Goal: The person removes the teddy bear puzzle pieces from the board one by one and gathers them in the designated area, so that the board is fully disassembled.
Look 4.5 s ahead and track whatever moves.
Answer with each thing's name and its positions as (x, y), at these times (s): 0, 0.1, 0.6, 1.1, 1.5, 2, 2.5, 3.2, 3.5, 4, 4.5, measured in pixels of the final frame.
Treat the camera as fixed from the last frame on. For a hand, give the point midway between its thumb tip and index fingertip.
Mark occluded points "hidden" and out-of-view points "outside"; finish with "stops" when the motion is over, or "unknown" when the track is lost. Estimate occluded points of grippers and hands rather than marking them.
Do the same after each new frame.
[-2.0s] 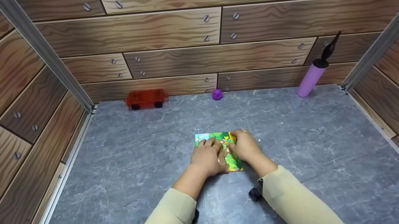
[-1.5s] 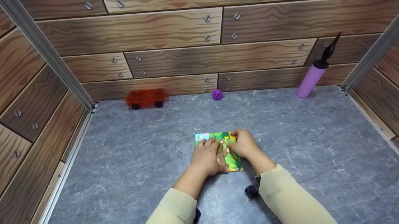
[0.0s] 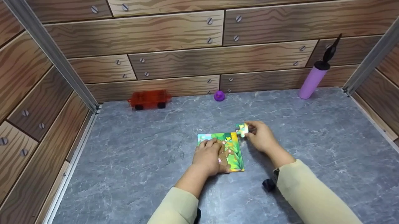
right hand: (251, 130) (253, 129) (253, 127) (253, 127) (254, 127) (231, 140) (229, 145) (229, 145) (230, 144) (230, 142) (231, 141)

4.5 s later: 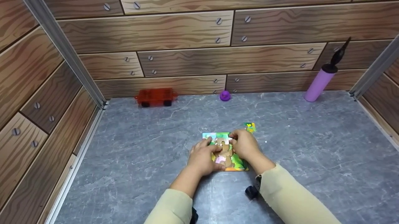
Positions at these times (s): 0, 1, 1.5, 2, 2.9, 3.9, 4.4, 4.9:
puzzle piece with bear head: (223, 138) (225, 135) (246, 126) (265, 122) (270, 126) stops
right hand: (235, 141) (237, 138) (258, 128) (276, 124) (281, 127) (280, 127) (254, 130) (227, 139)

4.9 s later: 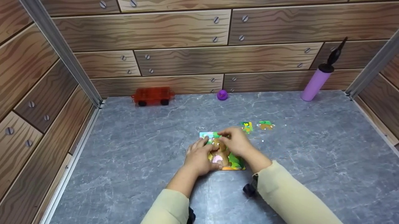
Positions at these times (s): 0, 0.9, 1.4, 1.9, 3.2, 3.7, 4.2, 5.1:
puzzle piece with blue sky: (206, 136) (206, 136) (206, 136) (207, 139) (208, 139) (207, 139) (212, 136) (264, 116)
right hand: (224, 139) (219, 145) (218, 145) (218, 145) (220, 144) (218, 146) (222, 141) (272, 121)

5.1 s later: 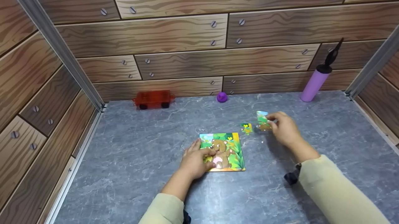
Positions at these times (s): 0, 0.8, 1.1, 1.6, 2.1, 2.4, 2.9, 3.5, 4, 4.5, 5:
puzzle piece with blue sky: (262, 118) (281, 122) (284, 124) stops
right hand: (271, 123) (289, 126) (292, 127) (292, 128) (293, 127) (289, 124) (262, 131) (240, 150) (239, 153) stops

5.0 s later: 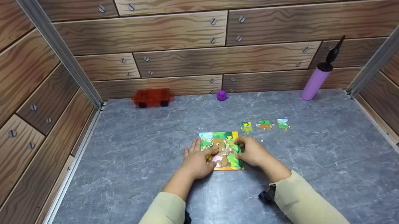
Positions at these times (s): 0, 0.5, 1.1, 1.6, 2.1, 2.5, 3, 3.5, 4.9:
puzzle piece with bear paw and leaves: (233, 149) (232, 149) (232, 148) (232, 148) (249, 137) (274, 123) (295, 118) (302, 120) (299, 123)
right hand: (240, 152) (239, 151) (240, 151) (241, 150) (257, 139) (282, 126) (302, 121) (309, 122) (305, 123)

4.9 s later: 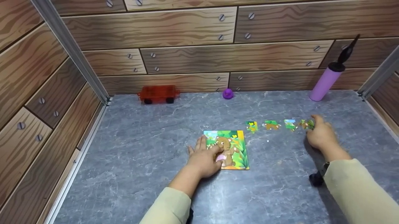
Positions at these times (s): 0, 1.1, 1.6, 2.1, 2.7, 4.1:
right hand: (313, 124) (238, 146) (234, 152) (234, 153) (234, 152) (236, 149)

